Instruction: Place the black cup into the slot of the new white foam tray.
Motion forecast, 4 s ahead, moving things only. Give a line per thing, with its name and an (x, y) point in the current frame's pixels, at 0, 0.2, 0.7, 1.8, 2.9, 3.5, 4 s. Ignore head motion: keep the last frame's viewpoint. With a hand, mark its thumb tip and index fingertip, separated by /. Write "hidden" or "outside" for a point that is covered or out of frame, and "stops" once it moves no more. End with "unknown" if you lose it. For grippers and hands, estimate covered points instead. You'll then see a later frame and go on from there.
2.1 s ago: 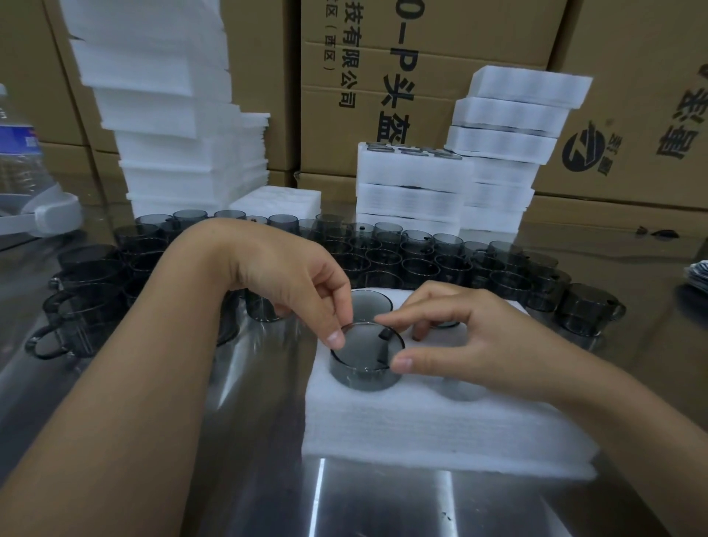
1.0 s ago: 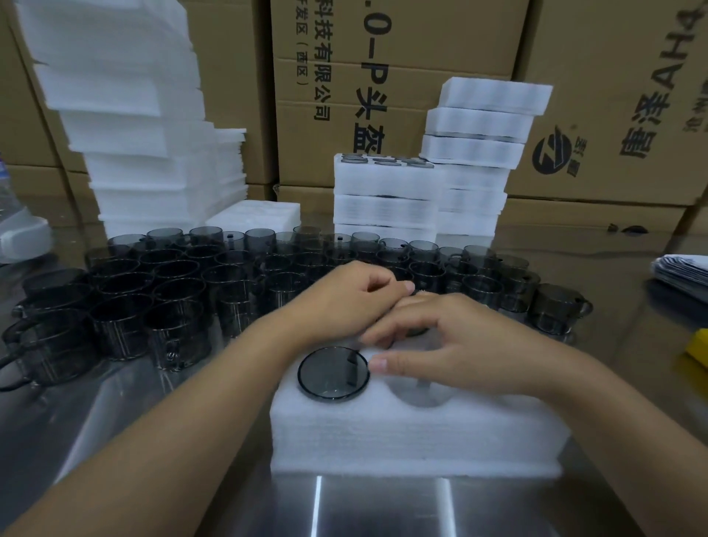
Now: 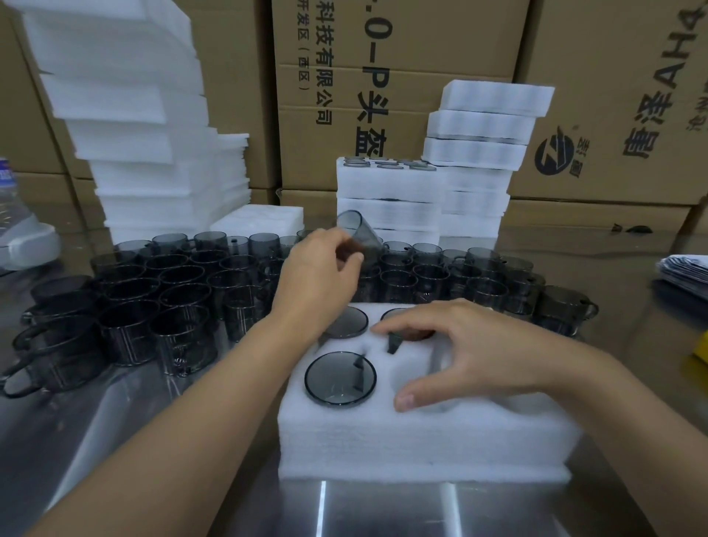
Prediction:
black glass cup: (358, 237) (336, 215) (358, 212) (419, 273) (409, 272) (418, 288) (431, 316)
white foam tray with cups: (420, 401) (421, 400) (422, 380) stops
left hand: (356, 248)/(356, 245) (337, 225)/(344, 223) (347, 222)/(361, 219) (361, 232)/(388, 238) (379, 259)/(386, 237) (391, 259)/(405, 249) (408, 269)/(418, 267)
right hand: (397, 409)/(364, 329) (392, 381)/(363, 330) (401, 353)/(380, 322) (440, 258)/(432, 264) (425, 287)/(432, 254) (416, 305)/(405, 242) (437, 351)/(405, 278)

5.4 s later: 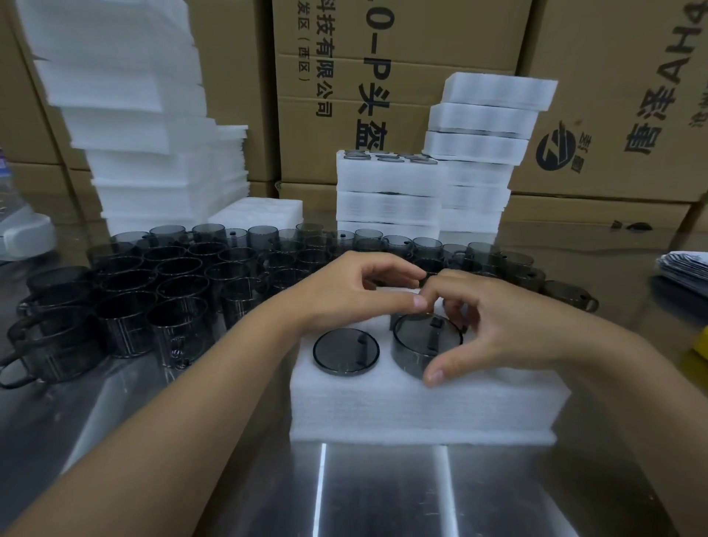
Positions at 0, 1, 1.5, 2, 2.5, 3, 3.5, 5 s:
black glass cup: (568, 298) (568, 298) (555, 310) (541, 314) (457, 242) (415, 265) (419, 267) (422, 266)
left hand: (425, 302)/(431, 278) (409, 351)/(424, 301) (406, 298)/(409, 300) (402, 296)/(402, 308) (405, 290)/(406, 295) (410, 301)/(418, 257) (412, 249)/(414, 255) (402, 273)/(408, 253)
right hand: (430, 385)/(406, 320) (442, 348)/(432, 314) (559, 297)/(568, 302) (551, 309)/(551, 313) (461, 250)/(467, 246) (429, 276)/(432, 268) (426, 288)/(422, 259) (428, 297)/(420, 227)

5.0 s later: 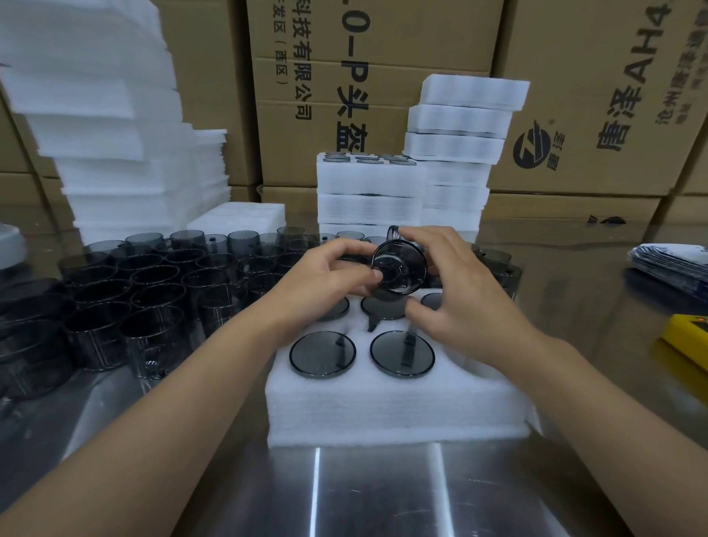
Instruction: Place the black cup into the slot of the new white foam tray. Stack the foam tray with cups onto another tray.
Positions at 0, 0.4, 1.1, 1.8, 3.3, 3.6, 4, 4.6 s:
black glass cup: (398, 267) (404, 268) (469, 324) (477, 345) (478, 363) stops
white foam tray with cups: (399, 375) (399, 375) (399, 375) (399, 375) (399, 375) (399, 375) (399, 375) (415, 258)
left hand: (379, 275)/(385, 254) (391, 272)/(389, 253) (399, 289)/(403, 275) (399, 296)/(406, 285) (379, 308)/(405, 307) (380, 308)/(406, 306) (387, 301)/(372, 316) (320, 300)/(362, 255)
right hand: (405, 297)/(395, 229) (392, 300)/(398, 225) (475, 342)/(459, 304) (492, 389)/(472, 335) (389, 314)/(382, 284) (388, 313)/(382, 285) (390, 304)/(373, 287) (489, 330)/(446, 266)

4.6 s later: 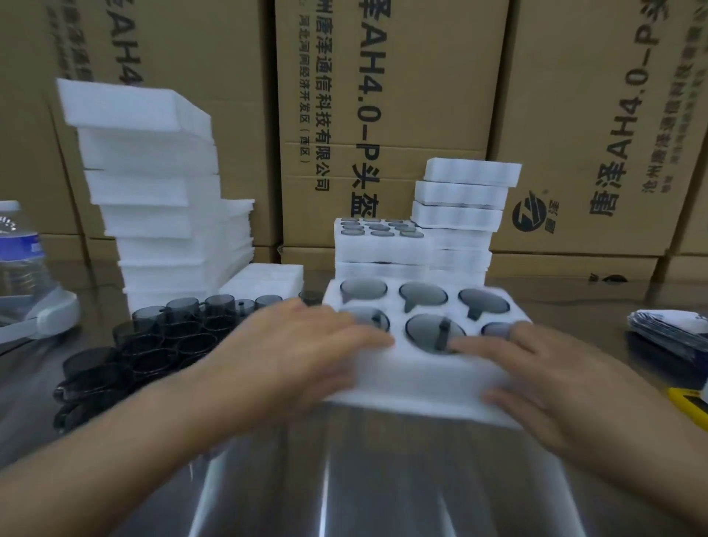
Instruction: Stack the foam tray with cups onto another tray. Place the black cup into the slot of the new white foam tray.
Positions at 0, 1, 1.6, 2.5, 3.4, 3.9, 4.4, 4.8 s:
white foam tray with cups: (426, 347) (379, 213) stops
white foam tray: (261, 282) (261, 282) (261, 282) (270, 276) (271, 215) (421, 334) (433, 398) (427, 430)
left hand: (349, 385)/(383, 348) (355, 209)/(355, 202) (352, 225)/(347, 231) (284, 289)/(271, 280) (274, 216)/(262, 222) (332, 402)/(347, 370) (337, 433)/(351, 423) (344, 451)/(348, 432)
right hand: (489, 413)/(452, 358) (403, 218)/(396, 197) (395, 226)/(399, 233) (424, 347)/(411, 349) (433, 355)/(425, 360) (534, 339)/(515, 339) (490, 325)/(471, 331) (459, 372)/(453, 366)

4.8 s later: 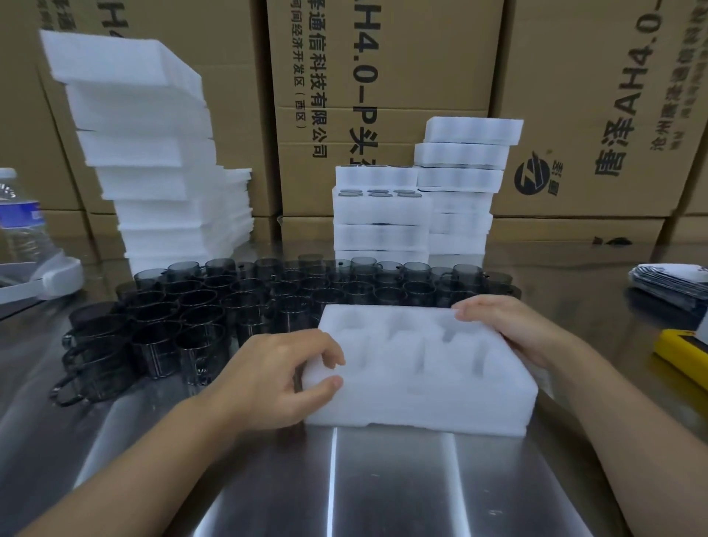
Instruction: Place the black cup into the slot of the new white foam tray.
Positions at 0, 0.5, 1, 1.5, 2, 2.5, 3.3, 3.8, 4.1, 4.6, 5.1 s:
white foam tray: (420, 365) (416, 374) (408, 385) (433, 388) (423, 387) stops
black glass cup: hidden hidden (260, 341) (271, 346) (284, 340) (384, 268) (391, 274) (384, 281) (380, 275) (355, 292) (343, 319)
left hand: (337, 378)/(342, 365) (224, 309)/(174, 310) (281, 338)/(234, 318) (288, 318)/(277, 312) (297, 334)/(299, 338) (378, 289)/(376, 284) (371, 292)/(359, 271) (357, 288)/(351, 284) (357, 288)/(349, 285) (361, 320)/(342, 322) (348, 314)/(334, 340)
right hand: (454, 316)/(448, 313) (456, 329)/(443, 322) (449, 334)/(437, 330) (464, 329)/(455, 330) (463, 328)/(461, 335) (396, 243)/(394, 259) (392, 277)/(386, 272) (394, 286)/(383, 278) (394, 267)/(381, 274) (371, 309)/(364, 284) (349, 329)/(341, 279)

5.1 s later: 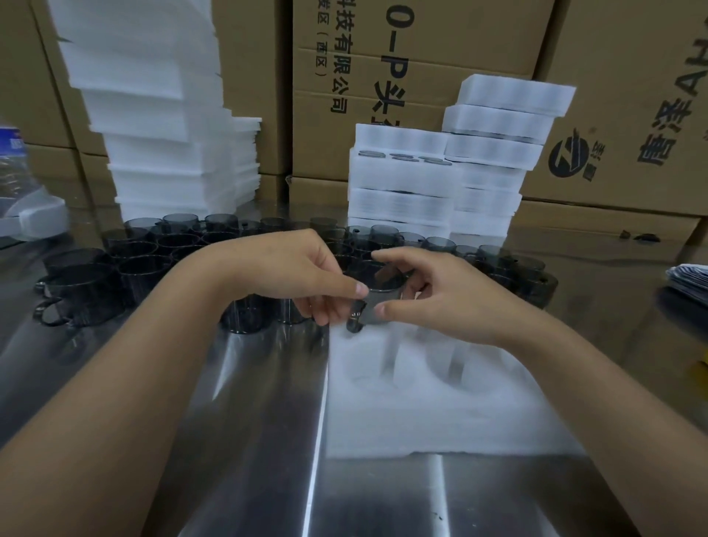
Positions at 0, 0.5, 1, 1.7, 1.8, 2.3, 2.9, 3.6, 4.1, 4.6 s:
black glass cup: (374, 293) (363, 308) (375, 308) (375, 308) (375, 308) (375, 308) (375, 308) (375, 308) (375, 308) hidden
black glass cup: (292, 309) (292, 309) (289, 306) (320, 231) (337, 219) (402, 251) (419, 270) (428, 262) (434, 249) (444, 269)
left hand: (374, 288)/(354, 318) (355, 299)/(352, 294) (310, 299)/(304, 286) (322, 236)/(326, 239) (344, 228)/(346, 227) (394, 275)/(403, 262) (361, 255)/(402, 206) (386, 259)/(394, 243) (411, 272)/(406, 272) (422, 273)/(410, 298)
right hand: (371, 305)/(365, 246) (369, 307)/(361, 283) (380, 353)/(358, 293) (364, 338)/(354, 297) (374, 280)/(372, 290) (412, 234)/(407, 252) (408, 245)/(407, 247) (410, 236)/(406, 242) (428, 221)/(423, 234) (427, 238)/(424, 242)

